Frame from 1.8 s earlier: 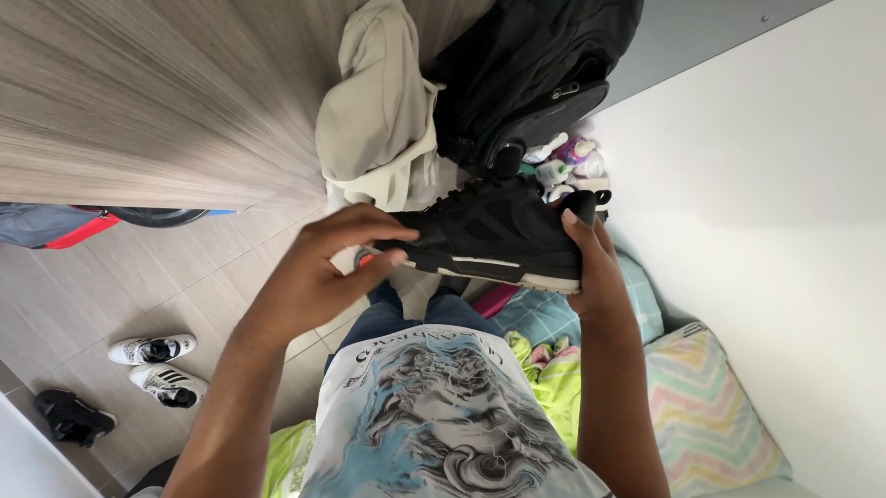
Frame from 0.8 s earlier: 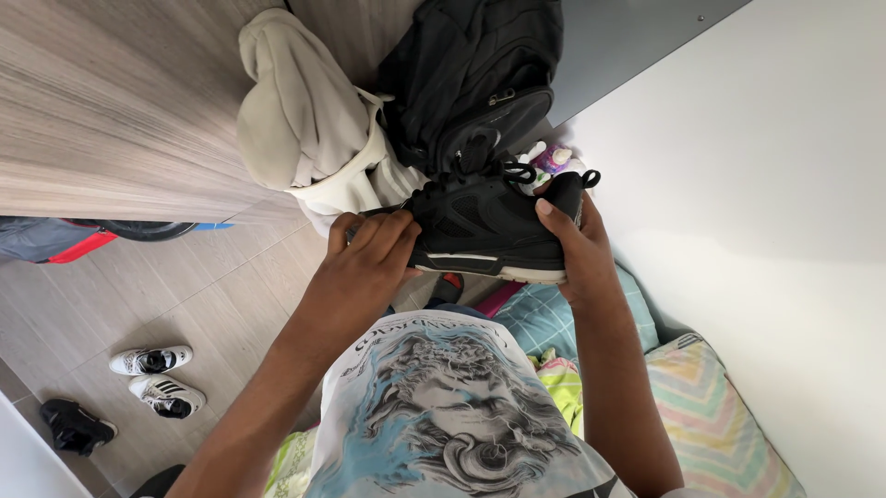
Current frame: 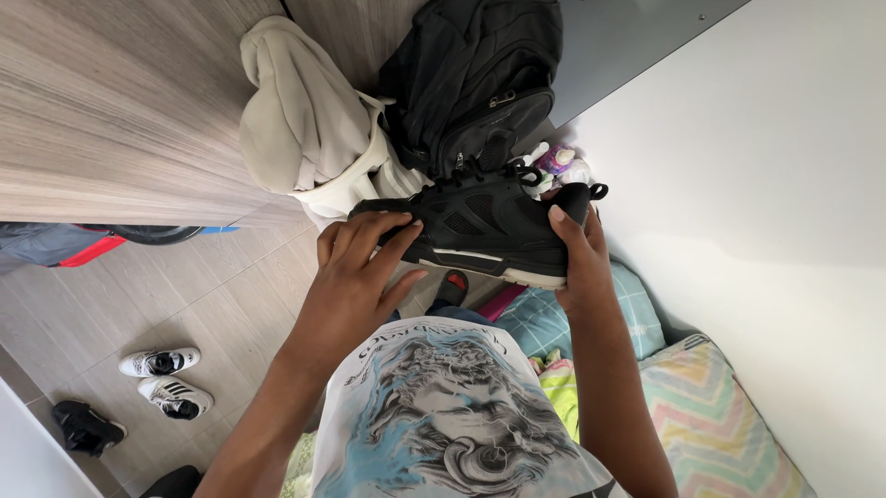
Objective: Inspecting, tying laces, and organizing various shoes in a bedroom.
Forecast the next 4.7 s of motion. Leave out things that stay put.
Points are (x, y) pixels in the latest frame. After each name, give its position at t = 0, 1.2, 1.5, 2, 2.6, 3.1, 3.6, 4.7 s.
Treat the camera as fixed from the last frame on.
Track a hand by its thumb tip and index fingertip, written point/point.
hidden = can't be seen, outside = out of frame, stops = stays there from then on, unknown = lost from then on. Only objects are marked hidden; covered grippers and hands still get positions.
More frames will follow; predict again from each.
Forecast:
black sneaker with white sole: (482, 231) (455, 221) (424, 235) (340, 257) (298, 274) (340, 279) (368, 279) (228, 289)
left hand: (423, 275)/(418, 225) (276, 240)/(281, 219) (272, 232)/(273, 210) (229, 261)/(212, 242) (235, 252)/(231, 240) (281, 269)/(271, 258) (330, 262)/(313, 247) (229, 295)/(224, 270)
right hand: (559, 212)/(555, 193) (550, 219)/(533, 206) (506, 229)/(504, 207) (418, 261)/(432, 213) (346, 301)/(353, 240) (390, 305)/(387, 241) (420, 324)/(415, 256) (317, 137)/(324, 108)

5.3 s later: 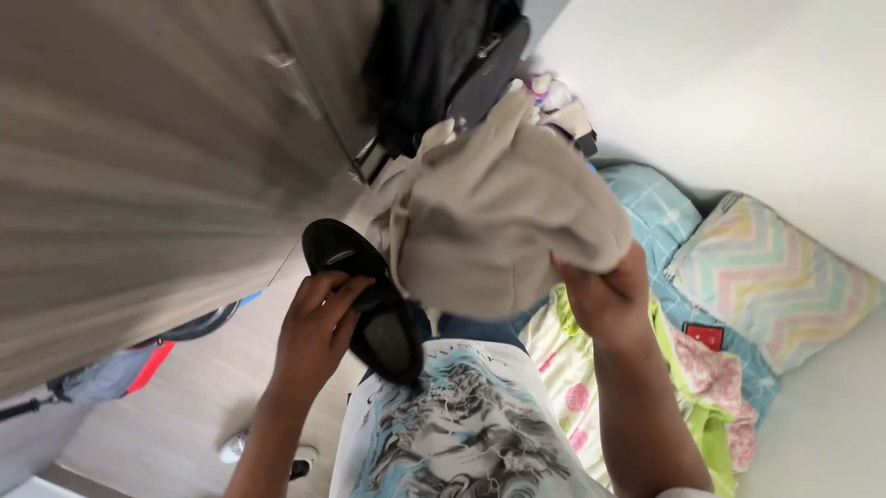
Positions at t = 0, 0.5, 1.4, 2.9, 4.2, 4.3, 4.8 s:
black sneaker with white sole: (363, 297) (505, 252) (682, 494) outside (724, 328) (714, 297) (670, 208)
beige hoodie: (498, 221) (515, 339) outside outside stops
left hand: (354, 308)/(363, 278) (467, 289)/(503, 276) (664, 464)/(696, 497) outside (711, 346)/(752, 268) (702, 307)/(730, 232) (628, 216)/(616, 174)
right hand: (561, 252)/(556, 227) (659, 444)/(670, 387) outside outside (704, 371)/(744, 340) (702, 337)/(740, 305) (695, 233)/(733, 186)

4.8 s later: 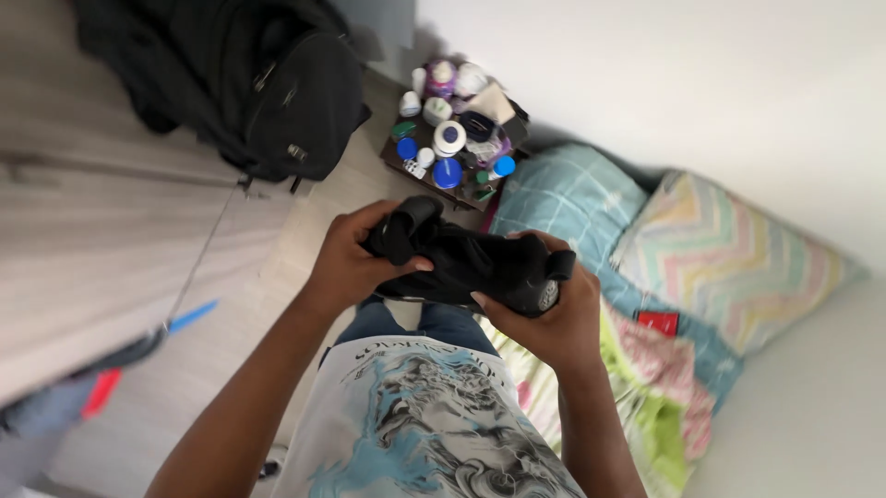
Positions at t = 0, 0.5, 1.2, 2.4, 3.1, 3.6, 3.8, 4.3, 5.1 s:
black sneaker with white sole: (464, 263) (398, 283) (286, 366) outside outside outside outside outside outside
left hand: (429, 270)/(419, 221) (366, 296)/(345, 249) (252, 356)/(263, 333) outside outside outside outside outside outside
right hand: (479, 296)/(518, 240) (445, 309)/(440, 236) (336, 382)/(308, 333) (258, 460)/(238, 435) outside outside outside outside (63, 471)/(70, 463)

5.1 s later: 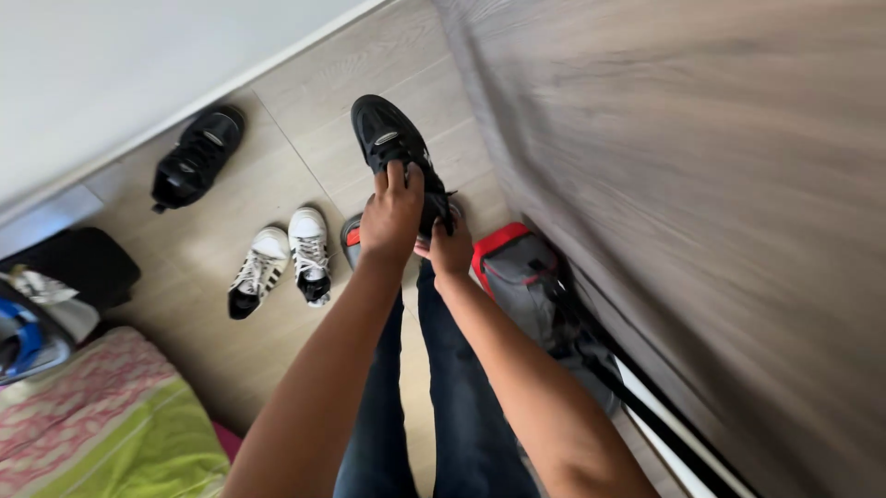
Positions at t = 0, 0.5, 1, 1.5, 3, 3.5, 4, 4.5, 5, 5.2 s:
black sneaker with white sole: (397, 155) (422, 99) (431, 69) (433, 65) (421, 56) stops
left hand: (411, 199)/(411, 173) (429, 183)/(426, 138) (431, 167)/(439, 132) (425, 187)/(439, 151) (371, 340)/(374, 340) (380, 327)/(373, 323) (325, 304)/(321, 299) (325, 302)/(320, 296) (306, 288)/(303, 283) (309, 293)/(310, 287)
right hand: (437, 218)/(439, 210) (440, 148)/(442, 156) (451, 111)/(447, 116) (451, 100)/(454, 107) (431, 336)/(427, 325) (389, 350)/(390, 338) (391, 311)/(382, 296) (356, 272)/(343, 255) (211, 216)/(179, 195) (205, 216)/(210, 193)

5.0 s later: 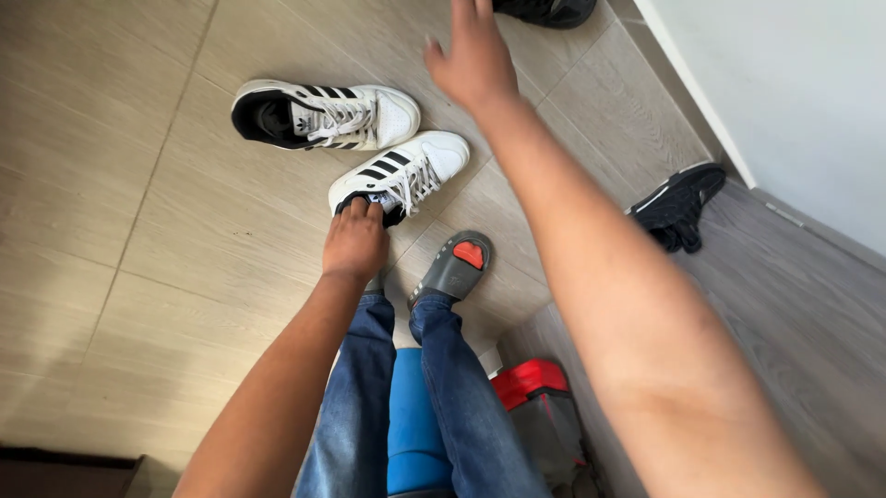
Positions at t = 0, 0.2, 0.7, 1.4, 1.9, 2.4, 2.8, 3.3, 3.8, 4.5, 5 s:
black sneaker with white sole: (547, 10) (547, 10) (470, 47) (484, 474) hidden hidden hidden hidden hidden hidden hidden
left hand: (378, 227)/(376, 215) (373, 236)/(377, 228) (363, 250)/(368, 242) (361, 463)/(379, 449) unknown
right hand: (433, 42)/outside (409, 16)/outside (433, 79)/(439, 61) outside/(548, 483) unknown

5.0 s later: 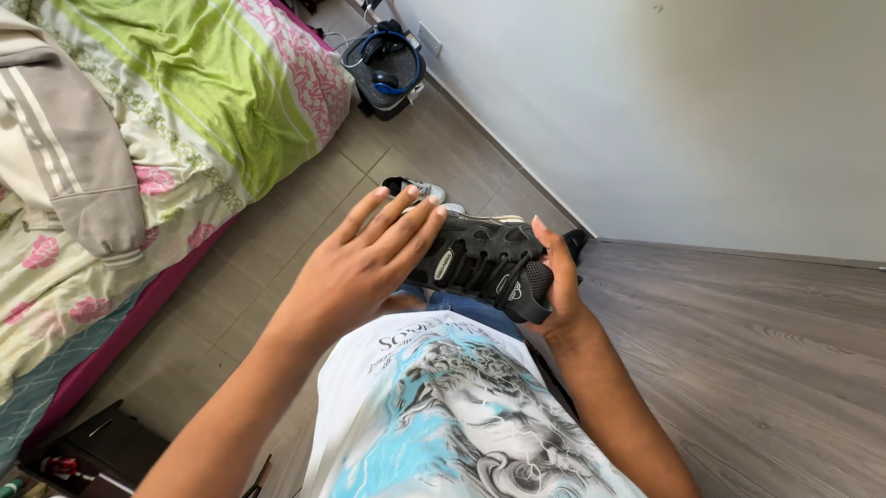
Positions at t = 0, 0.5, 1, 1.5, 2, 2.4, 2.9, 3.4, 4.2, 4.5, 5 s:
black sneaker with white sole: (478, 260) (504, 269) (523, 279) (527, 252) (473, 264) (410, 229) (435, 251) (442, 254) (410, 248) (425, 277) (409, 299)
left hand: (433, 303)/(440, 211) (441, 292)/(459, 218) (440, 291)/(473, 223) (454, 249)/(430, 162) (424, 239)/(451, 231) (362, 216)/(387, 204) (404, 246)/(401, 224) (419, 264)/(423, 237) (374, 278)/(367, 225) (386, 307)/(394, 263) (384, 336)/(401, 286)
right hand: (540, 221)/(484, 231) (549, 229)/(497, 241) (562, 259)/(505, 248) (518, 283)/(510, 289) (428, 312)/(429, 280) (505, 308)/(505, 279) (510, 273)/(498, 240) (517, 265)/(497, 248) (479, 311)/(497, 237) (455, 323)/(457, 230) (448, 337)/(457, 254)

